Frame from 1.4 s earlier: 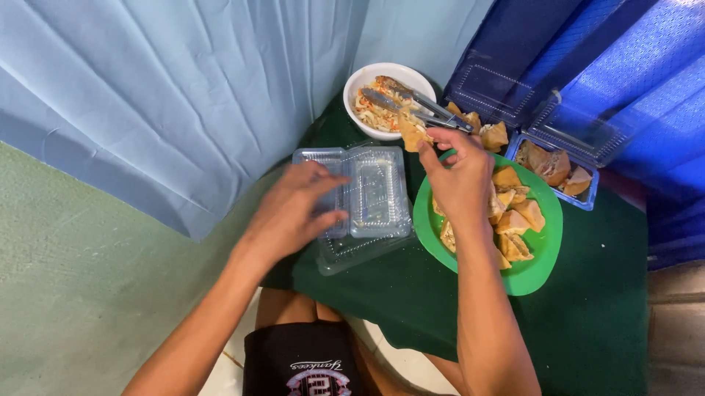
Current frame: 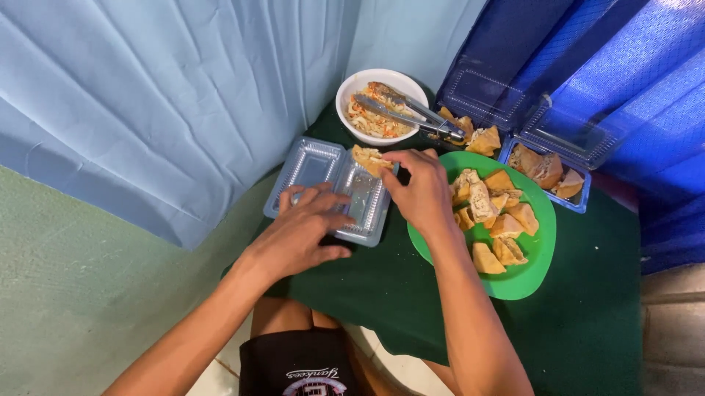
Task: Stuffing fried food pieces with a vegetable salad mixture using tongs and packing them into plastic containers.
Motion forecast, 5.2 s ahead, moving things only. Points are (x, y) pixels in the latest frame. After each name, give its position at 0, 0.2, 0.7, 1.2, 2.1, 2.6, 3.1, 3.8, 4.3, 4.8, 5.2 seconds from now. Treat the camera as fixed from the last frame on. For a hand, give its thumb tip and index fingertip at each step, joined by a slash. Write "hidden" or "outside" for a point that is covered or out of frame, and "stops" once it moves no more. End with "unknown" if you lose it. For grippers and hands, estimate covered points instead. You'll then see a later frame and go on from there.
stuffed fried tofu piece: (371, 161) (368, 164) (363, 165) (363, 165) (362, 163) (365, 162) (365, 165) (364, 167) (364, 167) (367, 175) (367, 175)
left hand: (342, 254)/(349, 231) (347, 191)/(350, 164) (355, 177)/(353, 140) (352, 180)/(353, 141) (352, 174)/(359, 134) (359, 174)/(360, 139) (359, 180)/(356, 157) (354, 180)/(355, 150) (353, 185)/(356, 152) (381, 246)/(372, 226) (374, 252)/(367, 237)
right hand: (382, 172)/(383, 159) (380, 174)/(380, 163) (373, 178)/(375, 155) (375, 178)/(375, 154) (368, 179)/(374, 156) (374, 177)/(372, 154) (375, 177)/(369, 149) (376, 180)/(374, 148) (374, 183)/(374, 147) (397, 165)/(395, 158) (424, 192)/(420, 187)

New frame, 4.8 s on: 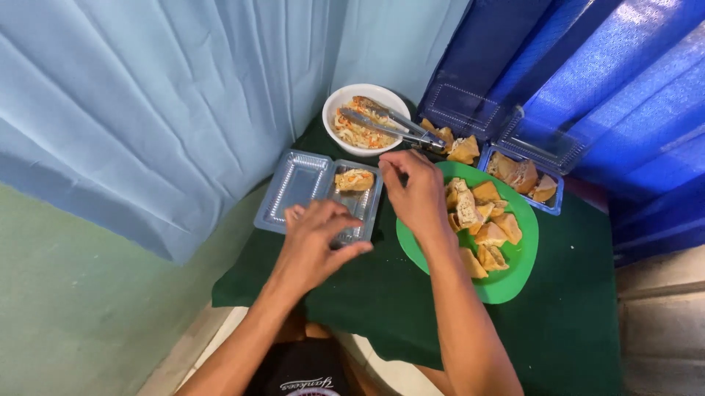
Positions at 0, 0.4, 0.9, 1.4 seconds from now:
left hand: (370, 247)/(361, 228) (363, 254)/(356, 239) (367, 246)/(363, 231) (451, 189)/(449, 193)
right hand: (383, 167)/(381, 161) (410, 192)/(406, 188) (471, 185)/(462, 178) (471, 177)/(476, 199)

